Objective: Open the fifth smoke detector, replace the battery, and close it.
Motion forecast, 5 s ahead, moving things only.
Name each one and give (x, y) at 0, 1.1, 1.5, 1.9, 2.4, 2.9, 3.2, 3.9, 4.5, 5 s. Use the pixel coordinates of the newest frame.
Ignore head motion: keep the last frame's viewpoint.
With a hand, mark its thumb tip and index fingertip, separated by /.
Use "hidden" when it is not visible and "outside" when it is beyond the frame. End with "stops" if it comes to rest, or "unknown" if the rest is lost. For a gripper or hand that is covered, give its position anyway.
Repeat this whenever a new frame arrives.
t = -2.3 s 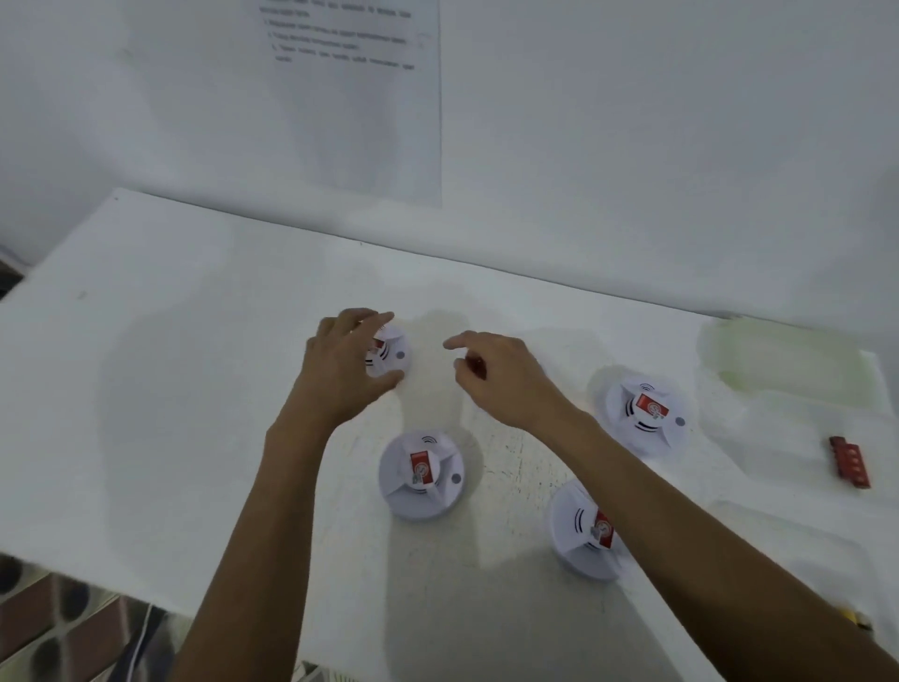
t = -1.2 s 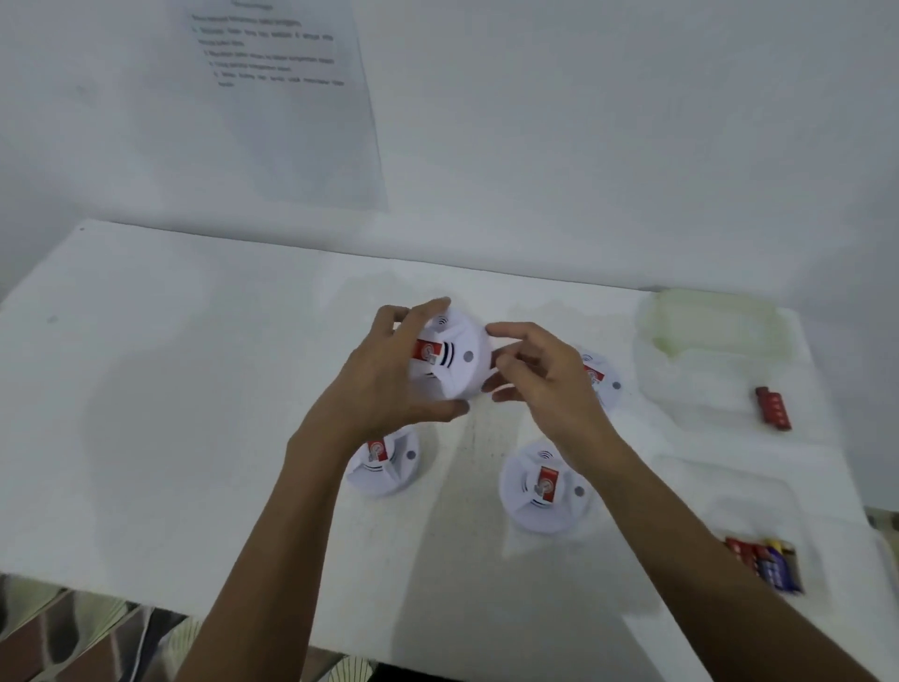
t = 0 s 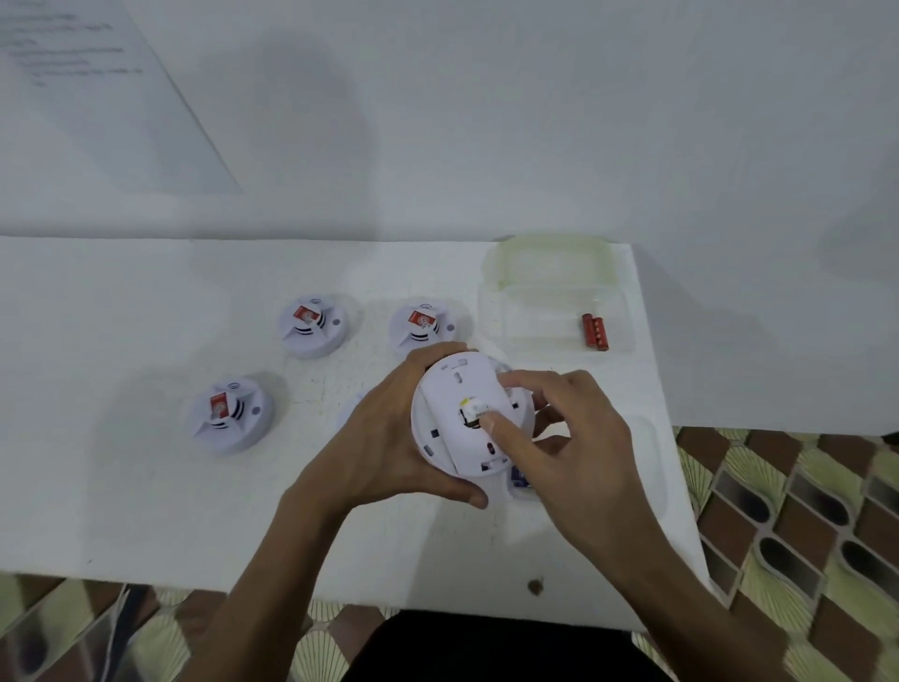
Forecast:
white round smoke detector: (471, 413) (414, 420) (404, 407) (409, 406) (410, 427) (344, 394) (326, 394) (344, 395) (370, 392) (382, 390)
white detector back cover plate: (472, 411) (412, 422) (407, 407) (413, 407) (420, 412) (443, 439) (432, 455) (436, 457) (436, 472) (436, 472)
red AA battery: hidden hidden hidden hidden (407, 462) (348, 423) (330, 422) (347, 422) (379, 422) (387, 420)
black and red Eveready battery: hidden hidden hidden hidden (411, 447) (355, 405) (339, 403) (355, 405) (382, 405) (393, 403)
left hand: (479, 483)/(465, 350) (439, 468)/(415, 355) (423, 459)/(411, 349) (429, 458)/(423, 353) (429, 477)/(406, 372) (373, 447)/(338, 339) (354, 444)/(313, 338) (368, 444)/(338, 341) (400, 441)/(371, 338) (409, 438)/(379, 337)
right hand: (486, 416)/(502, 380) (383, 469)/(424, 359) (373, 452)/(425, 361) (381, 437)/(428, 350) (401, 443)/(423, 387) (467, 428)/(453, 416) (460, 433)/(449, 413) (458, 427)/(458, 433) (397, 413)/(411, 402) (404, 413)/(422, 400)

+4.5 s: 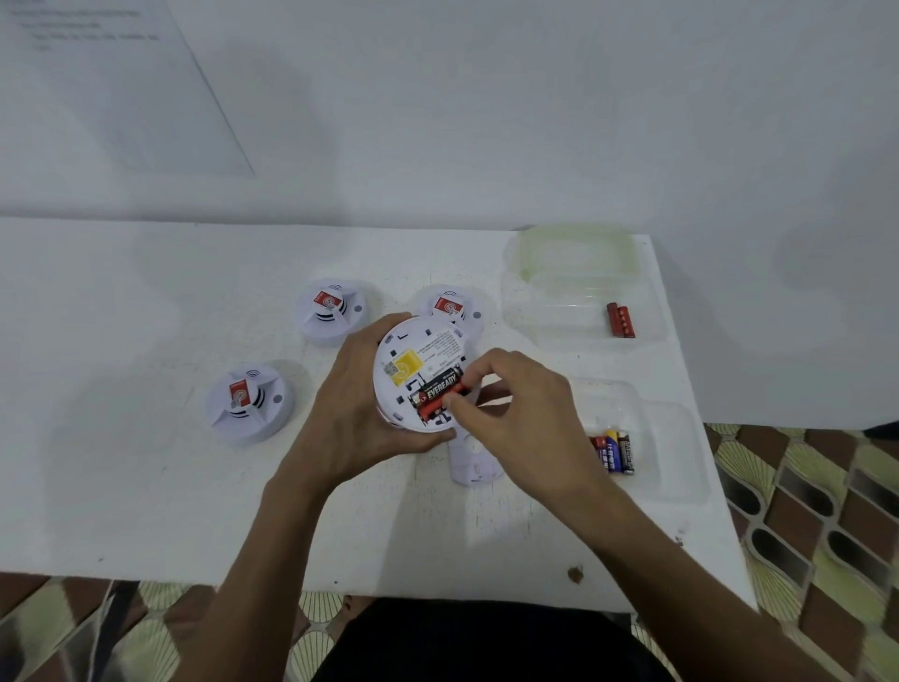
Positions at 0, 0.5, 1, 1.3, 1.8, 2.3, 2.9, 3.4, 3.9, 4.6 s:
white round smoke detector: (424, 373) (434, 372) (449, 377) (465, 379) (477, 391) (477, 390) (470, 393) (474, 385) (471, 376) (475, 369)
red AA battery: (440, 402) (448, 402) (485, 402) (581, 398) (586, 453) (597, 451) (615, 449) stops
black and red Eveready battery: (437, 387) (446, 387) (467, 391) (490, 393) (507, 406) (498, 404) (498, 406) (524, 366) (599, 434) (591, 451)
left hand: (458, 423)/(423, 317) (463, 421)/(428, 317) (480, 426)/(448, 322) (497, 435)/(472, 326) (509, 442)/(511, 335) (517, 447)/(501, 342) (509, 449)/(491, 344) (503, 438)/(482, 325) (495, 431)/(475, 321) (505, 427)/(486, 317)
right hand: (448, 396)/(461, 385) (455, 395)/(473, 383) (487, 390)/(501, 389) (581, 387)/(587, 380) (577, 428)/(570, 422) (489, 403)/(477, 396) (493, 414)/(475, 419) (509, 380)/(513, 370) (582, 431)/(594, 424) (629, 306)/(621, 304)

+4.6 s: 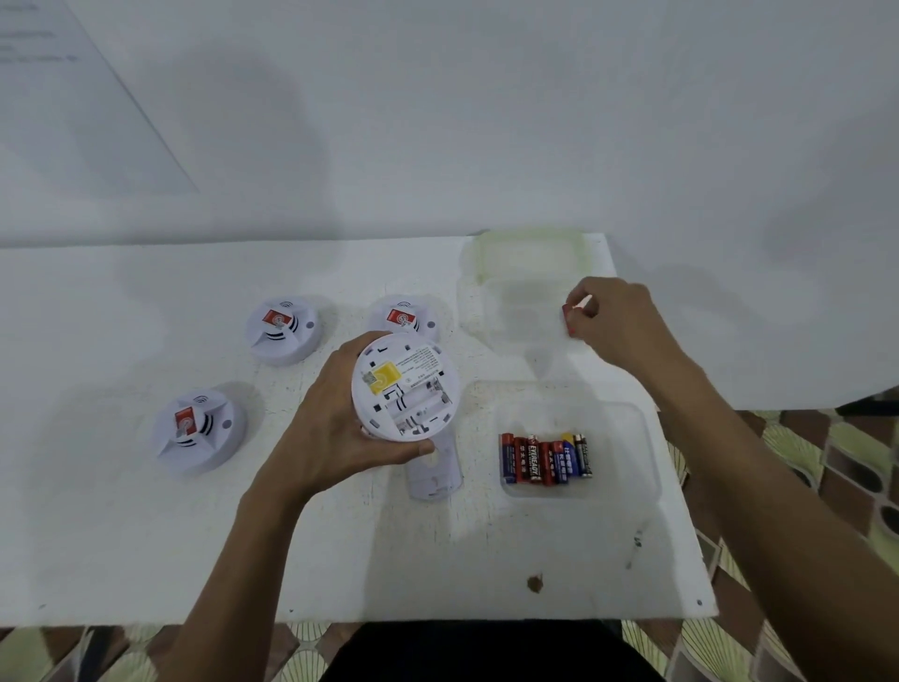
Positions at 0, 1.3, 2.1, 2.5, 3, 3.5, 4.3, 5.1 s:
white round smoke detector: (406, 387) (400, 384) (397, 387) (395, 386) (398, 382) (396, 382) (394, 383) (390, 363)
red AA battery: (569, 321) (428, 368) (408, 401) (400, 403) (406, 395) (405, 394) (402, 393) (403, 375)
red AA battery: (578, 325) (578, 325) (578, 325) (578, 325) (564, 326) (552, 326) (519, 317) (419, 387)
left hand: (439, 445)/(414, 333) (434, 441)/(404, 327) (431, 446)/(401, 330) (424, 442)/(393, 329) (419, 436)/(390, 329) (420, 438)/(390, 328) (418, 432)/(387, 329) (426, 410)/(385, 304)
right hand: (576, 308)/(570, 306) (443, 371)/(440, 351) (419, 396)/(393, 391) (421, 399)/(394, 394) (558, 302)/(542, 287) (559, 310)/(545, 297) (515, 318)/(513, 305) (433, 371)/(447, 360)

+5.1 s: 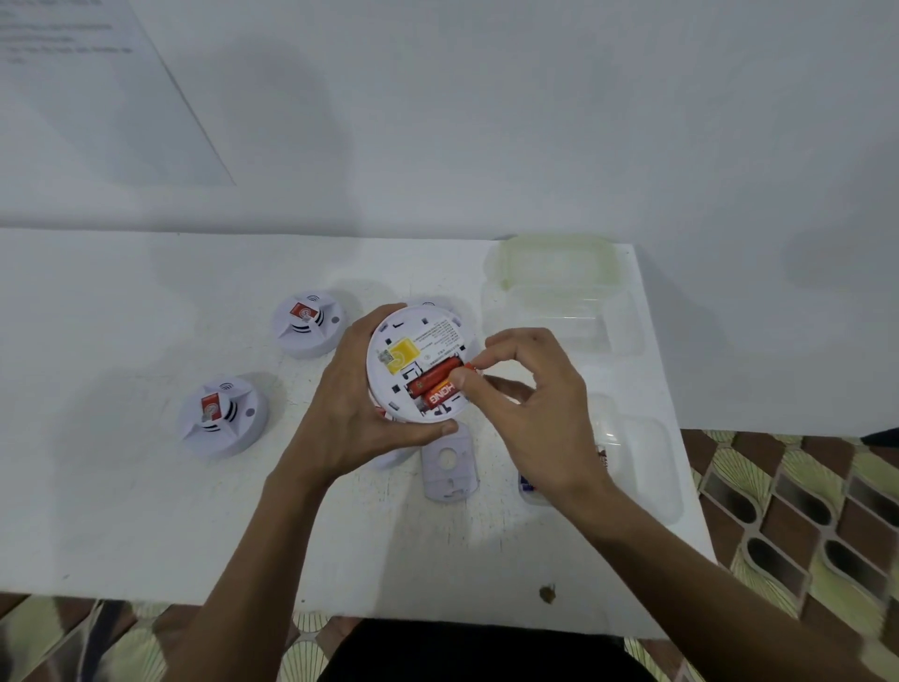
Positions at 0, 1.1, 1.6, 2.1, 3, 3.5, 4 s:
white round smoke detector: (420, 363) (360, 379) (340, 384) (343, 385) (381, 394) (385, 381) (393, 379)
white detector back cover plate: (449, 464) (449, 464) (435, 455) (450, 377) (397, 386) stops
red AA battery: (434, 375) (372, 390) (350, 396) (353, 397) hidden hidden hidden
red AA battery: (447, 388) (366, 408) (334, 416) (339, 417) hidden hidden hidden
left hand: (453, 412)/(419, 304) (393, 427)/(343, 317) (367, 437)/(326, 331) (371, 436)/(333, 329) (413, 427)/(386, 325) (419, 441)/(400, 343) (419, 393)/(400, 324)
right hand: (461, 373)/(475, 363) (436, 421)/(447, 385) (419, 464)/(456, 416) (440, 380)/(462, 388) (375, 407)/(389, 368) (370, 396)/(385, 358) (359, 391)/(399, 340)

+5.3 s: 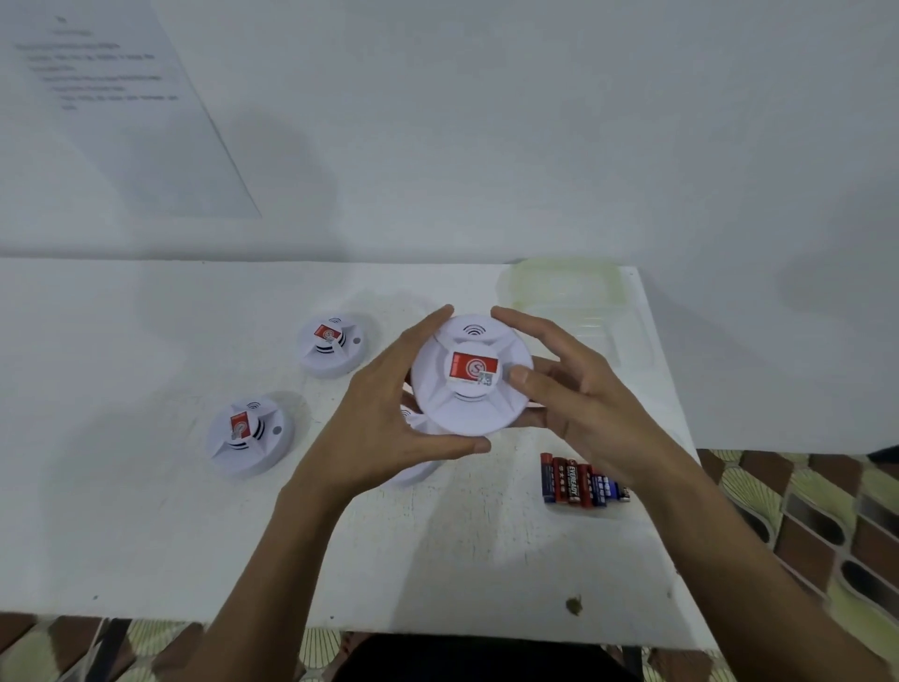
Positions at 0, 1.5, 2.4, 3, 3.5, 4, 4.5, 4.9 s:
white round smoke detector: (472, 374) (476, 387) (476, 390) stops
left hand: (481, 426)/(470, 329) (473, 440)/(453, 321) (473, 445)/(453, 325) (477, 448)/(457, 327) stops
right hand: (510, 371)/(494, 312) (521, 389)/(500, 330) (491, 454)/(497, 330) (492, 453)/(498, 333) stops

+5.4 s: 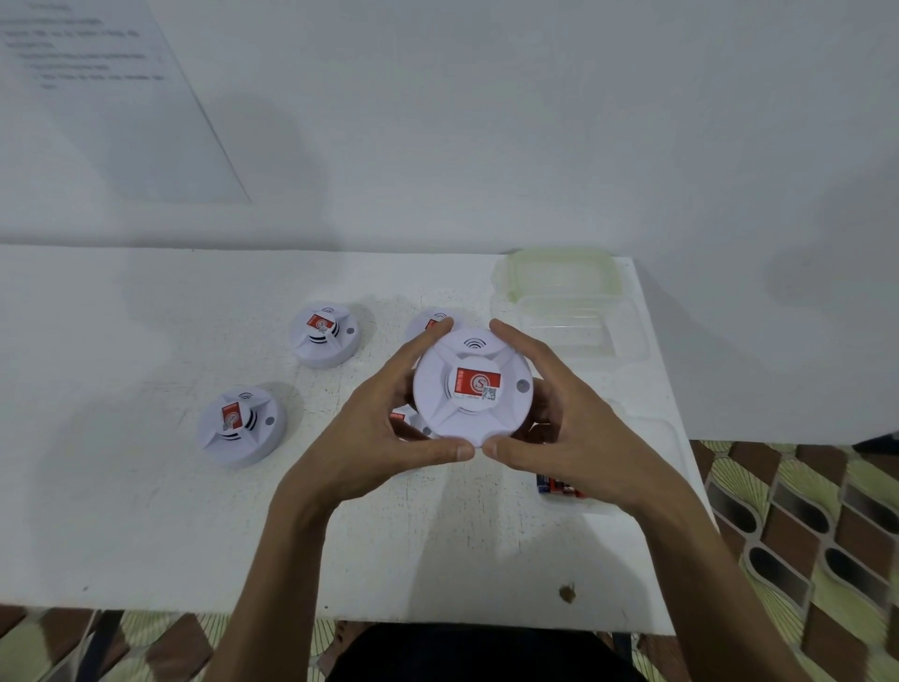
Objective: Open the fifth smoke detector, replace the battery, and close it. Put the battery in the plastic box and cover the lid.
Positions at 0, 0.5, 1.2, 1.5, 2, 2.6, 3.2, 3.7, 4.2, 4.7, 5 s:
white round smoke detector: (473, 387) (474, 387) (396, 382) (233, 374) (146, 337) (159, 332) (187, 325) hidden hidden hidden hidden
translucent green box lid: (562, 277) (562, 277) (562, 277) (562, 277) (562, 277) (562, 277) (562, 277) (562, 277) (560, 274) (561, 260) (581, 232)
left hand: (473, 440)/(450, 321) (474, 440)/(450, 321) (399, 434)/(375, 321) (243, 429)/(227, 322) (157, 376)/(146, 313) (157, 360)/(161, 319) (218, 333)/(203, 289) (473, 294)/(457, 253) (531, 278)/(519, 260) (545, 266)/(518, 242) (558, 241)/(534, 212)
right hand: (486, 446)/(494, 328) (484, 443)/(492, 328) (412, 438)/(424, 320) (251, 431)/(269, 329) (161, 377)/(189, 318) (182, 367)/(207, 323) (237, 320)/(242, 297) (513, 277)/(508, 257) (600, 274)/(599, 272) (589, 257)/(589, 254) (621, 236)/(616, 226)

